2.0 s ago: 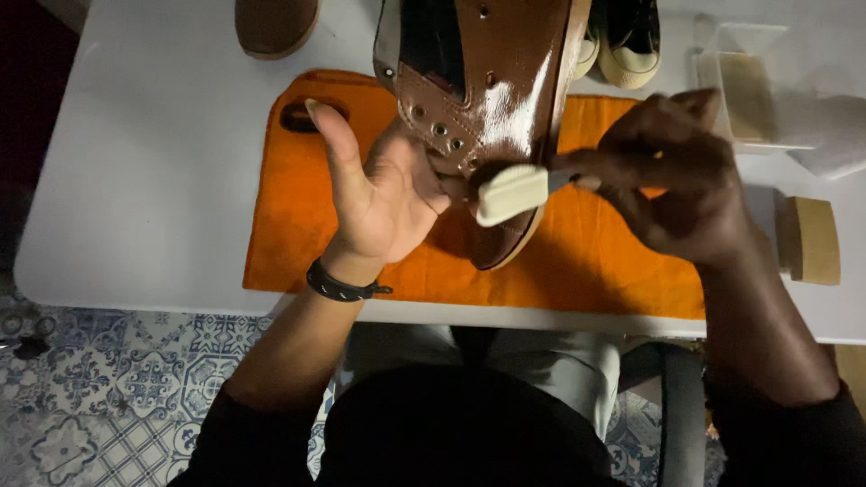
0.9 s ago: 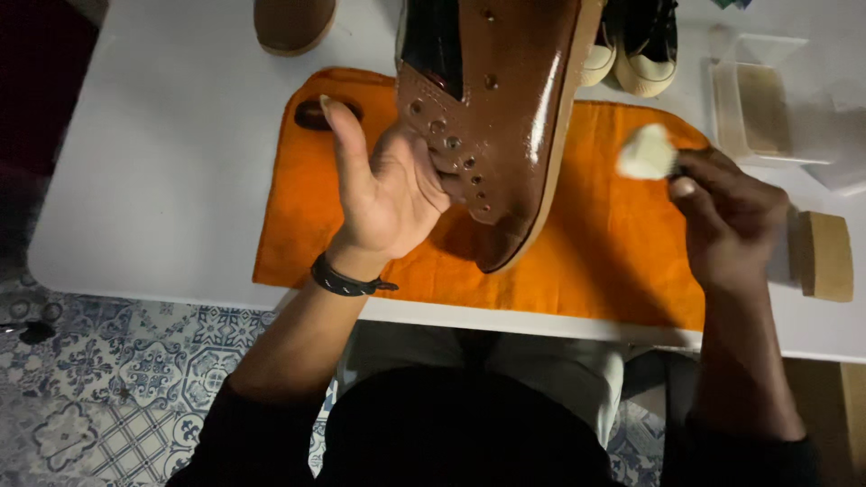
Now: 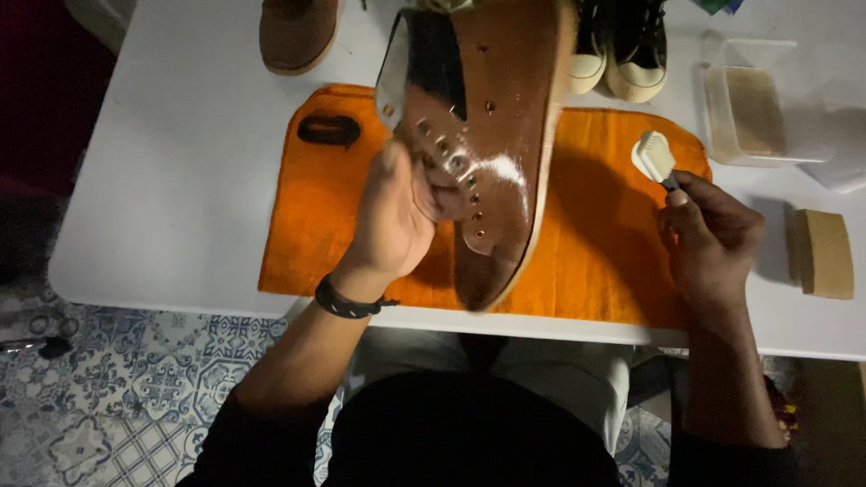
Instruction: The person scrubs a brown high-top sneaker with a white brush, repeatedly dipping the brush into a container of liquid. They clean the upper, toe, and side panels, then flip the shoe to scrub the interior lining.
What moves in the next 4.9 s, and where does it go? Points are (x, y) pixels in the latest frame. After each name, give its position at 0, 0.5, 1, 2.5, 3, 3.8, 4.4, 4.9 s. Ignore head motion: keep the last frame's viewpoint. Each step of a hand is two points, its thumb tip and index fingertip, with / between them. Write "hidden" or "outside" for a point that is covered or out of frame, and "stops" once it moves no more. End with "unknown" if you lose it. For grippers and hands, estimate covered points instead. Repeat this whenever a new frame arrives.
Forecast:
brown leather high-top shoe: (498, 142) (492, 181) (485, 182) (449, 189) (455, 189) (448, 193) (465, 189) (488, 189)
white brush with dark handle: (660, 166) (666, 166) (667, 152) (745, 89) (743, 90) (748, 93) (762, 90) (782, 62)
left hand: (399, 154)/(439, 132) (439, 143)/(461, 143) (446, 153)/(442, 182) (373, 182)/(398, 181) (378, 182)/(403, 182) (373, 189)/(393, 190) (423, 198)/(426, 198) (460, 190)/(478, 183)
right hand: (676, 192)/(669, 178) (682, 190)/(664, 189) (682, 190)/(650, 187) (778, 116)/(757, 110) (777, 118)/(759, 131) (773, 116)/(764, 129) (796, 115)/(797, 121) (798, 110)/(792, 105)

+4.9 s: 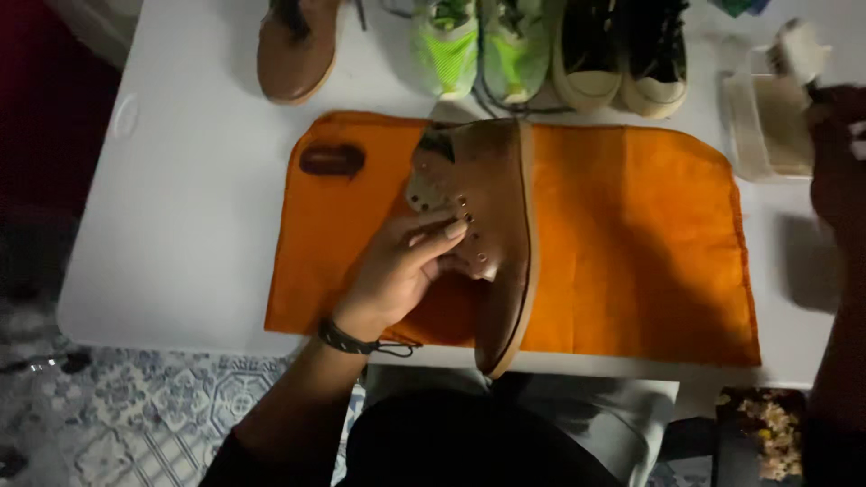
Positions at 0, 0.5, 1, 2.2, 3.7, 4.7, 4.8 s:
white brush with dark handle: (807, 65) (528, 245) (509, 243) (495, 266) (516, 229) (523, 253) (526, 240)
left hand: (460, 228)/(479, 215) (447, 224)/(460, 226) (446, 222)/(462, 233) (449, 223)/(456, 235) (444, 216)/(459, 238) (443, 215)/(452, 234) (443, 213)/(457, 230)
right hand: (824, 116)/(817, 111) (573, 243)/(557, 230) (552, 239)/(532, 219) (536, 226)/(503, 234) (553, 210)/(530, 204) (546, 227)/(520, 221) (554, 207)/(529, 205)

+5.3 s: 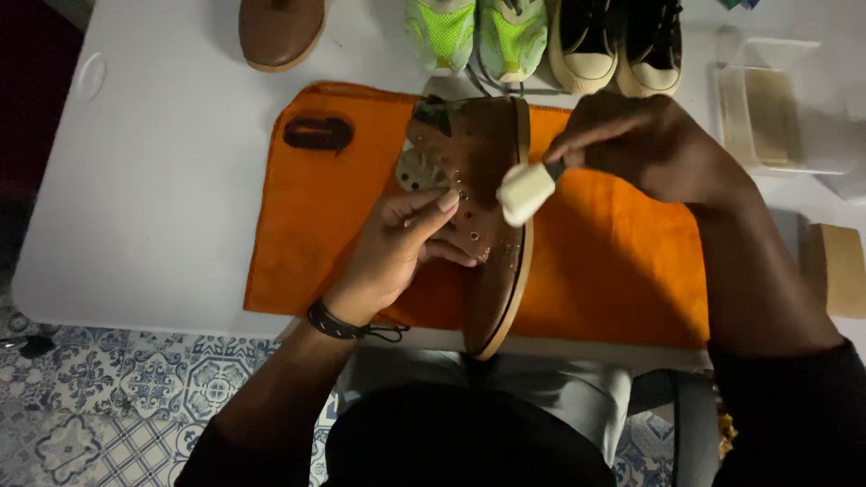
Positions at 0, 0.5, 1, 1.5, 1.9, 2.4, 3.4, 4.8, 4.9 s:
white brush with dark handle: (537, 184) (516, 201) (497, 238) (484, 246) (480, 235) (516, 195) (499, 246) (534, 175) (531, 202)
left hand: (454, 201)/(465, 225) (454, 203)/(470, 222) (449, 200)/(460, 212) (450, 201)/(456, 223) (444, 196)/(436, 227) (454, 204)/(472, 216) (451, 204)/(460, 204) (449, 199)/(465, 213) (449, 201)/(462, 215)
right hand: (569, 157)/(548, 157) (553, 175)/(529, 170) (523, 213)/(505, 202) (513, 216)/(490, 210) (518, 209)/(491, 203) (549, 180)/(529, 158) (545, 229)/(503, 218) (580, 184)/(557, 164) (574, 208)/(550, 185)

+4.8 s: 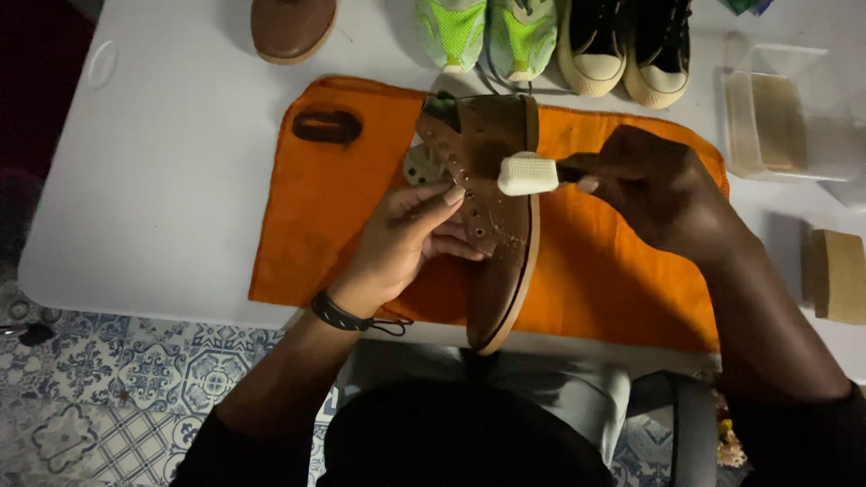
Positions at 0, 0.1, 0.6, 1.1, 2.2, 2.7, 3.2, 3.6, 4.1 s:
white brush with dark handle: (544, 174) (539, 201) (546, 146) (557, 209) (536, 157) (504, 204) (495, 175) (490, 165) (482, 158)
left hand: (458, 196)/(474, 210) (458, 197)/(470, 212) (458, 195)/(470, 214) (459, 194)/(470, 219) (444, 187)/(462, 196) (409, 171)/(461, 180) (408, 169)/(476, 180) stops
right hand: (589, 184)/(567, 164) (582, 208)/(559, 184) (583, 157)/(569, 134) (600, 209)/(579, 191) (576, 162)/(559, 142) (545, 204)/(523, 178) (536, 175)/(517, 153) (532, 163)/(514, 142) (521, 150)/(505, 134)

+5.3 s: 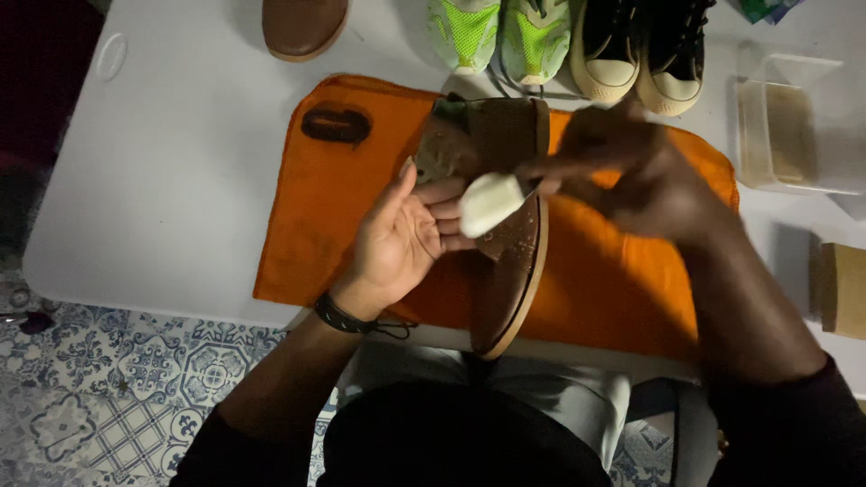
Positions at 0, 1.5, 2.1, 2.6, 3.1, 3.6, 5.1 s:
white brush with dark handle: (505, 198) (481, 186) (471, 136) (476, 156) (462, 150) (462, 142) (448, 135)
left hand: (407, 170)/(475, 184) (395, 163)/(463, 164) (382, 161)/(455, 160) (371, 158)/(454, 152) (366, 157)/(455, 147) (374, 157)/(437, 166) (380, 155)/(423, 181)
right hand: (543, 191)/(527, 167) (519, 175)/(500, 158) (511, 131)/(493, 111) (512, 146)/(489, 130) (501, 144)/(477, 122) (525, 147)/(488, 126) (504, 139)/(468, 112)

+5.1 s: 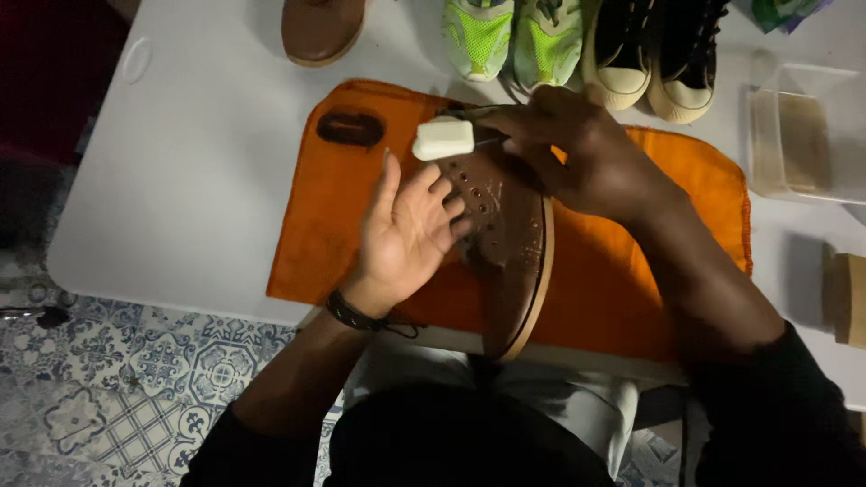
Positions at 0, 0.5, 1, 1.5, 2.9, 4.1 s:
white brush with dark handle: (460, 138) (493, 170) (489, 171) (509, 201) (517, 161) (508, 172)
left hand: (393, 157)/(434, 183) (390, 160)/(434, 172) (388, 161)/(442, 169) (417, 168)/(448, 178) (416, 94)/(466, 101) (432, 99)/(452, 163)
right hand: (514, 143)/(479, 116) (551, 169)/(514, 148) (546, 177)/(511, 155) (562, 209)/(529, 178) (576, 161)/(536, 142) (558, 181)/(523, 146)

